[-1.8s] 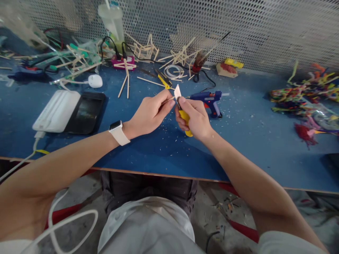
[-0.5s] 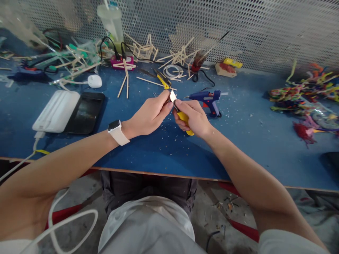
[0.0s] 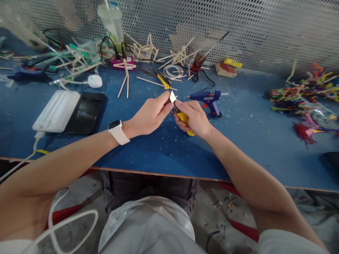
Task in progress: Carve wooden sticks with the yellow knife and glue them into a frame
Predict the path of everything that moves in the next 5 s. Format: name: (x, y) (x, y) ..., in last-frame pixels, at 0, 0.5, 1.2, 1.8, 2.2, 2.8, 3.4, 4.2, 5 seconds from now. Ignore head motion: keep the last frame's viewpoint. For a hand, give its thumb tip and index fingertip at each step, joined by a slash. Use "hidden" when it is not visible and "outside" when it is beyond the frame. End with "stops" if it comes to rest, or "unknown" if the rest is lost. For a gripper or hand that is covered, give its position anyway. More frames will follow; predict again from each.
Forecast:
left hand: (180, 103)/(167, 110) (177, 100)/(166, 110) (174, 95)/(172, 105) (176, 98)/(174, 106) (176, 98)/(171, 109) (177, 97)/(165, 109) (174, 96)/(169, 107) (178, 99)/(165, 109) (176, 98)/(171, 105)
right hand: (172, 96)/(178, 120) (174, 93)/(177, 119) (177, 92)/(179, 117) (173, 94)/(176, 118) stops

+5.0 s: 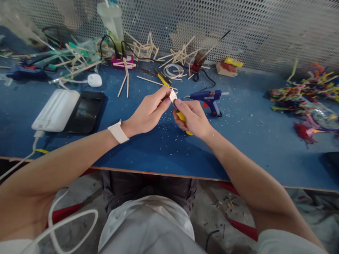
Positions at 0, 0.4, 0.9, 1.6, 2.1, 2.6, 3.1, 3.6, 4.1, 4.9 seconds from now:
left hand: (176, 98)/(171, 105) (177, 98)/(170, 105) (177, 96)/(166, 108) (174, 97)/(170, 105) (177, 98)/(167, 108) (176, 97)/(165, 108) (172, 97)/(170, 104) (178, 98)/(168, 108) (174, 99)/(164, 110) (170, 102)/(162, 110)

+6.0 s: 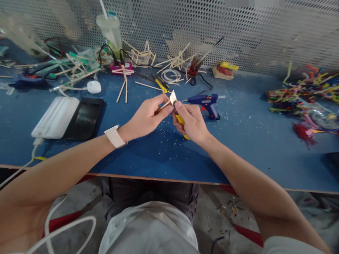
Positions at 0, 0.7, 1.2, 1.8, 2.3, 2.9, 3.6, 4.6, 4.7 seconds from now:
right hand: (176, 96)/(178, 121) (172, 100)/(177, 123) (173, 98)/(178, 124) (171, 100)/(177, 123) (174, 97)/(176, 122) (169, 100)/(177, 123) (172, 97)/(174, 122) stops

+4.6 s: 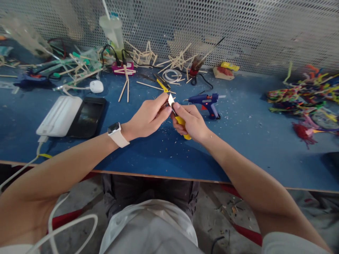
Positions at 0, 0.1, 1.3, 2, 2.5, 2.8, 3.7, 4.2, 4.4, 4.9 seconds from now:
yellow utility knife: (178, 118) (178, 118) (177, 117) (180, 116) (187, 99) (182, 100) (194, 96) (183, 102) (187, 102) (198, 101)
short wooden stick: (165, 104) (165, 104) hidden (167, 104) (166, 96) (170, 101) (154, 74) (167, 91) (169, 93) (172, 103)
left hand: (174, 106)/(163, 112) (175, 107)/(164, 112) (170, 103)/(163, 112) (176, 104)/(165, 113) (165, 98)/(166, 105) (164, 102)/(170, 104) (145, 76)/(151, 78) (154, 89)/(160, 90) (157, 94)/(162, 96) (179, 133)/(178, 136)
right hand: (173, 97)/(176, 122) (173, 97)/(176, 122) (173, 98)/(176, 123) (177, 93)/(178, 119) (179, 100)/(177, 98) (180, 104)/(174, 98) (183, 105)/(184, 85) (172, 113)/(172, 97) (173, 111)/(175, 97) (181, 102)/(184, 102)

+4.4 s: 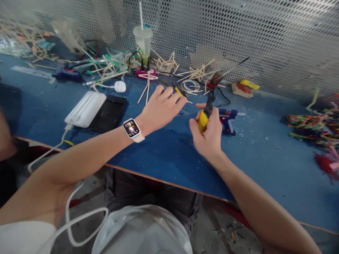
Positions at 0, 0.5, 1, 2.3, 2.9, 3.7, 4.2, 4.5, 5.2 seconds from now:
yellow utility knife: (206, 114) (218, 116) (222, 120) (218, 138) (227, 112) (208, 114) (200, 115) (195, 114) (197, 120)
short wooden stick: (188, 102) (189, 112) (190, 120) hidden (190, 106) (189, 108) (187, 108) (185, 110) (185, 111)
left hand: (177, 102)/(180, 104) (194, 143)/(191, 145) (183, 124)/(185, 123) (185, 121)/(187, 123) (190, 109)/(190, 114) (192, 110)/(188, 116) (193, 109)/(186, 116) (193, 110)/(184, 116) (193, 111)/(186, 119)
right hand: (191, 121)/(195, 108) (200, 113)/(203, 114) (199, 111)/(202, 116) (207, 125)/(195, 126) (207, 105)/(203, 107) (212, 108)/(199, 100) (200, 111)/(192, 109) (190, 115)/(192, 116) (190, 116)/(194, 129)

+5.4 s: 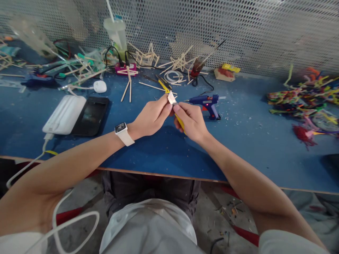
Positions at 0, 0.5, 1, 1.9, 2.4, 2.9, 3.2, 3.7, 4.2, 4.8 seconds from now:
left hand: (173, 103)/(172, 108) (175, 100)/(169, 110) (172, 97)/(166, 109) (177, 101)/(168, 109) (177, 104)/(170, 110) (174, 104)/(171, 111) (173, 103)/(171, 112) (175, 105)/(173, 113) (174, 106)/(171, 112) (173, 110)/(169, 112)

